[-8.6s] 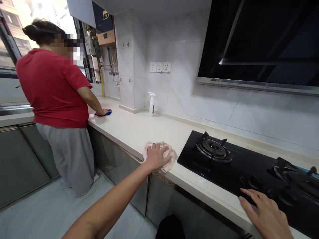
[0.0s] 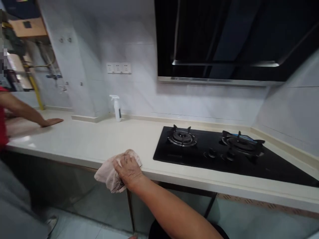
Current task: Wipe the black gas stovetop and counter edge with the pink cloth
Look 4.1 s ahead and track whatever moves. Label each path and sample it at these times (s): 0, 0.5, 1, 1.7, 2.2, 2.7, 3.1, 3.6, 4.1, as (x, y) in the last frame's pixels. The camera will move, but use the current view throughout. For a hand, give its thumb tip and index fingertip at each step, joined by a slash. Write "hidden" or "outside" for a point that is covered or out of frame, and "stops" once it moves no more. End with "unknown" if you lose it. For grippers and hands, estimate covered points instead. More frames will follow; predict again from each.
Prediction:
pink cloth: (118, 171) (189, 178) (276, 191) (280, 193) (283, 163) (282, 166) (250, 173) (303, 179) (259, 156)
right hand: (118, 168)/(115, 161) (196, 181)/(191, 175) (280, 201)/(279, 185) (292, 196)/(279, 185) (283, 156)/(278, 152) (272, 157)/(277, 156) (248, 174)/(239, 163) (300, 167)/(295, 164) (237, 147)/(234, 146)

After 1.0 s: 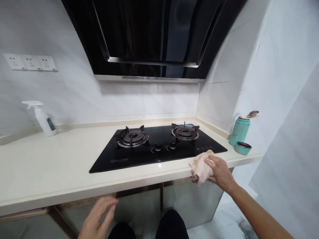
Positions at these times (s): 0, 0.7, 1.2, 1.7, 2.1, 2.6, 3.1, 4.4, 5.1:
pink cloth: (203, 167) (201, 169) (208, 143) (208, 146) (183, 159) (211, 154) (194, 142) (147, 163) (222, 154)
left hand: (117, 200)/(118, 195) (133, 168)/(131, 158) (132, 169)/(131, 159) (132, 169)/(131, 160) (133, 168)/(131, 159) (133, 168)/(131, 159) (133, 169)/(131, 160) (125, 164)/(129, 161) (129, 165)/(129, 160)
right hand: (206, 173)/(204, 161) (207, 169)/(201, 162) (207, 138)/(205, 136) (202, 141)/(206, 139) (181, 162)/(177, 153) (207, 145)/(208, 143) (179, 139)/(178, 138) (131, 169)/(130, 167) (211, 149)/(211, 147)

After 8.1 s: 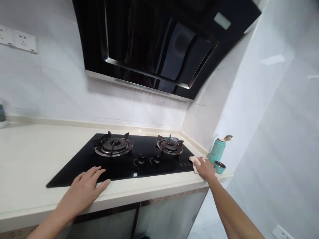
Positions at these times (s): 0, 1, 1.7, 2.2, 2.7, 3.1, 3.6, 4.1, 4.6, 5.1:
pink cloth: (200, 165) (123, 190) (137, 188) (147, 186) (98, 197) (104, 202) (125, 199) (53, 214) (43, 219) (42, 219)
left hand: (106, 182)/(105, 172) (100, 179)/(108, 175) (106, 179)/(109, 178) (100, 174)/(108, 171) (89, 178)/(97, 174) (122, 203)/(115, 178) (136, 214)/(137, 187) (66, 224)/(71, 184) (60, 222)/(58, 186) (61, 221)/(58, 187)
right hand: (195, 161)/(197, 158) (114, 194)/(113, 187) unknown

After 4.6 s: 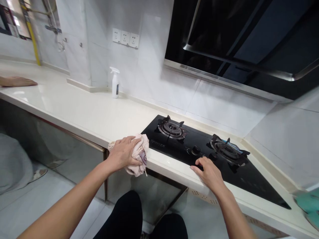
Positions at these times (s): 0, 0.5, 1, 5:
left hand: (140, 162)/(140, 140) (140, 162)/(140, 140) (137, 153)/(139, 138) (132, 163)/(135, 143)
right hand: (193, 165)/(196, 167) (208, 172)/(202, 170) (225, 171)/(224, 170) unknown

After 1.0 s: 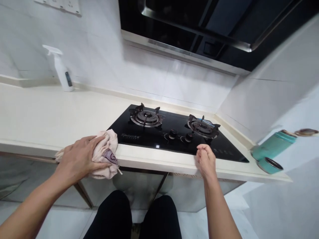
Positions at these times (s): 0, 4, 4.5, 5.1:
pink cloth: (97, 155) (91, 159) (91, 158) (103, 152)
left hand: (105, 155)/(104, 137) (101, 168)/(101, 144) (106, 167)/(101, 142) (107, 133)/(107, 133)

